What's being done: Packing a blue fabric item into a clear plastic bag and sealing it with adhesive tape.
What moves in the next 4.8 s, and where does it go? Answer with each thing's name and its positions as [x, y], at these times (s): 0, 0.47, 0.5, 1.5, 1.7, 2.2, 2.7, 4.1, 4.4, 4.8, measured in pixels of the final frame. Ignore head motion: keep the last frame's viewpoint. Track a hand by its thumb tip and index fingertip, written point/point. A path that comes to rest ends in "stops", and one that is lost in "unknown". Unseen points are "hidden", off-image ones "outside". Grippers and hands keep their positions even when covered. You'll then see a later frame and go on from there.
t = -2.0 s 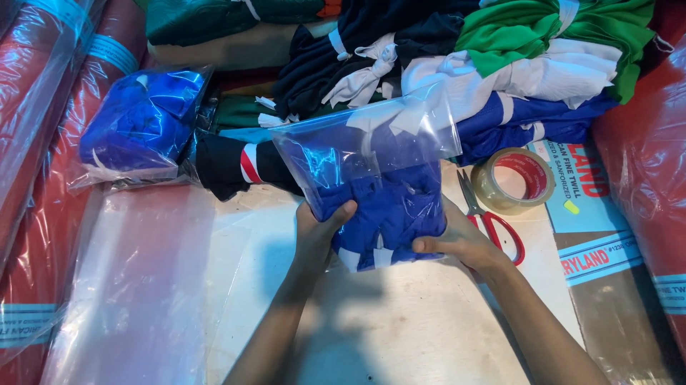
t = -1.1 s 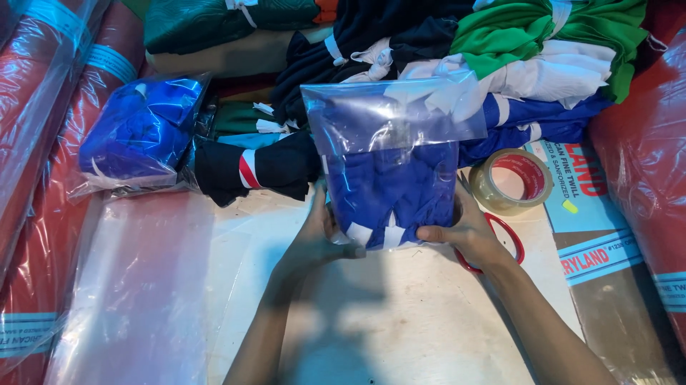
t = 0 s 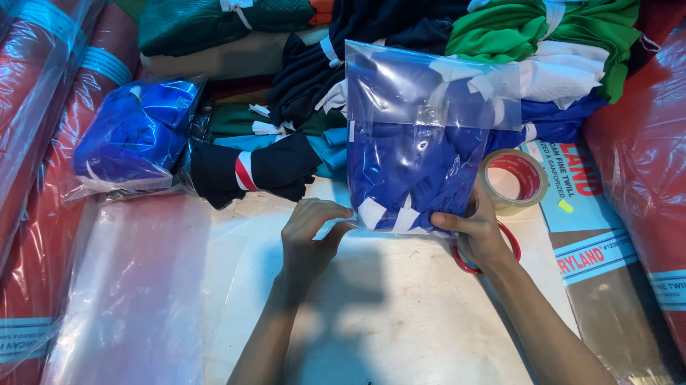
clear plastic bag with blue fabric: [420, 150] [430, 147] [433, 145] [391, 179] [390, 174] [386, 190] stops
roll of clear adhesive tape: [511, 180] [511, 180] [511, 180] [511, 180] [511, 180] [511, 180] [511, 180] [401, 162] [399, 161] [389, 148]
left hand: [357, 221]/[353, 216] [352, 214]/[352, 219] [352, 214]/[351, 218] [363, 226]/[336, 175] [366, 227]/[316, 170] [345, 211]/[313, 170] [317, 199]/[289, 167] [391, 129]/[407, 144] [373, 112]/[404, 132] [389, 159]/[405, 117]
right hand: [427, 212]/[442, 156] [428, 215]/[445, 161] [428, 215]/[446, 161] [417, 196]/[421, 161] [423, 183]/[430, 156] [413, 210]/[427, 164] [449, 191]/[467, 175] [435, 141]/[409, 136] [433, 157]/[412, 134] [412, 198]/[408, 168]

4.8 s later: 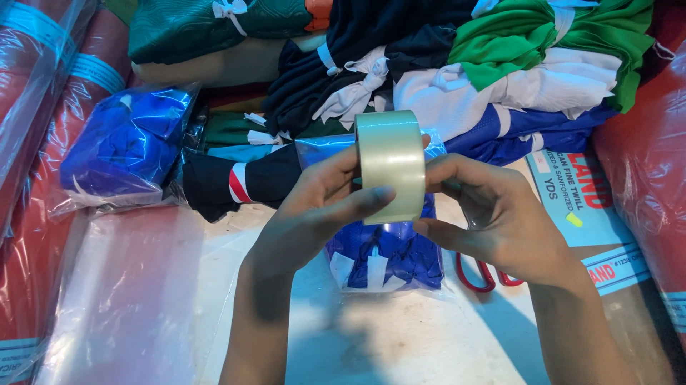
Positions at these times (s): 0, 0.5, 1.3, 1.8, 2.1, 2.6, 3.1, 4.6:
roll of clear adhesive tape: [390, 167] [393, 156] [402, 154] [393, 156] [387, 164] [386, 213] [387, 212] [381, 198]
left hand: [390, 191]/[407, 137] [393, 227]/[412, 184] [401, 225]/[416, 201] [396, 209]/[409, 153] [390, 196]/[411, 168] [397, 212]/[412, 209] [396, 200]/[413, 208] [388, 212]/[399, 184]
right hand: [415, 226]/[411, 194] [450, 192]/[429, 175] [422, 214]/[426, 181] [405, 226]/[410, 198] [445, 196]/[457, 189] [426, 196]/[407, 169] [418, 198]/[404, 173] [402, 195]/[417, 176]

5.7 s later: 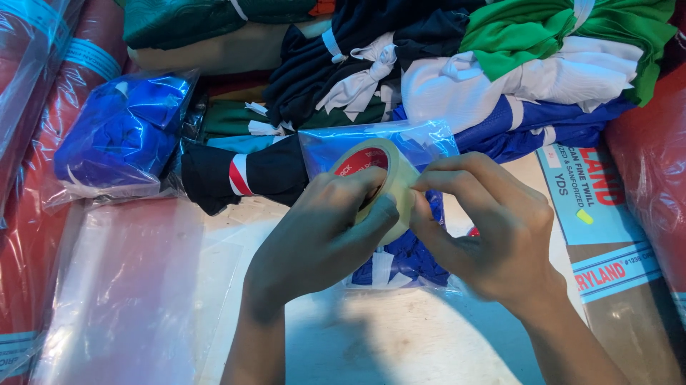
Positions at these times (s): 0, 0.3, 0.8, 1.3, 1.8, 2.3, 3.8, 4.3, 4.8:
roll of clear adhesive tape: [375, 190] [376, 195] [371, 197] [377, 198] [374, 198] [378, 196] [382, 190] [383, 191] [386, 200]
left hand: [399, 203]/[401, 212] [399, 206]/[387, 226] [406, 206]/[399, 220] [408, 202]/[396, 228] [409, 207]/[401, 223] [400, 208]/[388, 224] [395, 197]/[395, 210] [399, 194]/[388, 222] [393, 194]/[387, 224]
right hand: [410, 191]/[418, 184] [415, 190]/[419, 178] [405, 198]/[420, 188] [414, 191]/[417, 183] [408, 192]/[417, 180] [417, 186]/[420, 180] [408, 184]/[418, 165] [417, 172]/[430, 177] [431, 174]/[423, 180]

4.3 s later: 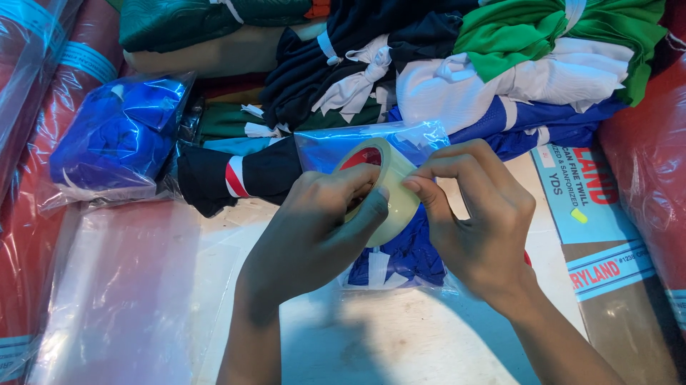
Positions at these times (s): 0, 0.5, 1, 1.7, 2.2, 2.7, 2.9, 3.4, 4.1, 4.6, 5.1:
roll of clear adhesive tape: [377, 191] [380, 200] [379, 195] [377, 198] [381, 201] [385, 213] [383, 215] [383, 217] [396, 224] [391, 215] [386, 222]
left hand: [393, 194]/[382, 222] [387, 195]/[381, 225] [386, 195]/[375, 225] [384, 193]/[377, 224] [394, 201]/[387, 226] [394, 206]/[380, 230] [396, 210]/[385, 234] [394, 216]/[389, 239] [411, 228]/[386, 238] [409, 244]/[397, 225] [400, 253]/[391, 235]
right hand: [411, 173]/[423, 177] [424, 175]/[417, 181] [411, 178]/[417, 179] [436, 177]/[413, 176] [411, 182]/[418, 182] [418, 186]/[418, 197] [416, 188]/[414, 199] [420, 188]/[422, 201] [436, 184]/[438, 195] [454, 168]/[446, 181] [458, 175]/[453, 191]

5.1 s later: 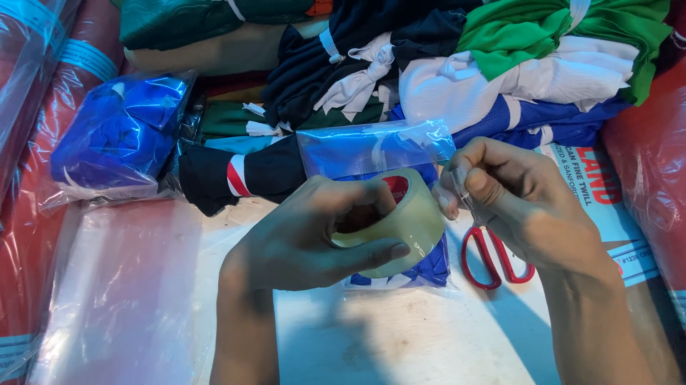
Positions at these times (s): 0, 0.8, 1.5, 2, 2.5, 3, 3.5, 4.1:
roll of clear adhesive tape: [391, 221] [399, 245] [408, 254] [390, 210] [385, 212] [384, 214] [373, 225] [374, 230]
red-handled scissors: [489, 244] [489, 244] [489, 244] [489, 244] [498, 257] [592, 270] [490, 217] [470, 214]
left hand: [405, 253]/[396, 235] [416, 295]/[428, 186] [417, 295]/[467, 210] [411, 238]/[422, 143] [401, 214]/[414, 144] [390, 224]/[411, 155] [394, 228]/[415, 162] [394, 233]/[418, 167]
right hand: [464, 175]/[459, 191] [460, 190]/[456, 200] [460, 189]/[467, 196] [476, 212]/[495, 210] [509, 284]/[500, 238] [562, 287]/[513, 225] [474, 257]/[449, 209] [453, 255]/[435, 203]

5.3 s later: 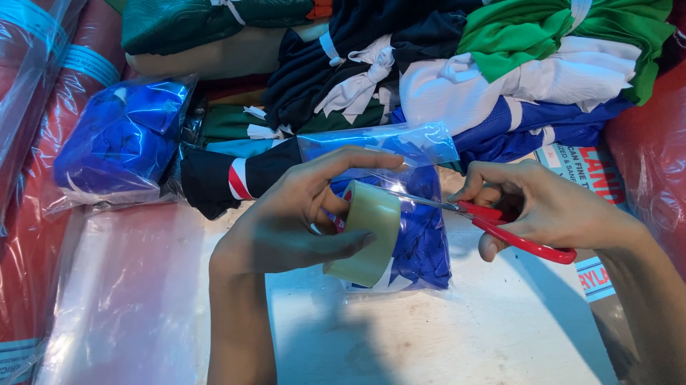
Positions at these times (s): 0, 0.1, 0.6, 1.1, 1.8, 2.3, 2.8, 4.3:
roll of clear adhesive tape: [362, 233] [362, 234] [364, 236] [366, 240] [367, 240] [364, 242] [365, 240] [374, 248]
red-handled scissors: [482, 218] [488, 221] [466, 219] [453, 216] [451, 214] [486, 213] [498, 229] [530, 242]
left hand: [374, 236]/[399, 166] [373, 239]/[397, 165] [381, 237]/[405, 172] [383, 241]/[408, 176] [383, 239]/[410, 171] [382, 241]/[403, 146] [387, 231]/[402, 132] [390, 251]/[415, 147]
right hand: [471, 252]/[473, 220] [486, 259]/[470, 218] [460, 262]/[432, 209] [449, 256]/[430, 207] [441, 238]/[437, 216] [470, 248]/[479, 193] [498, 245]/[506, 221] [407, 210]/[409, 209]

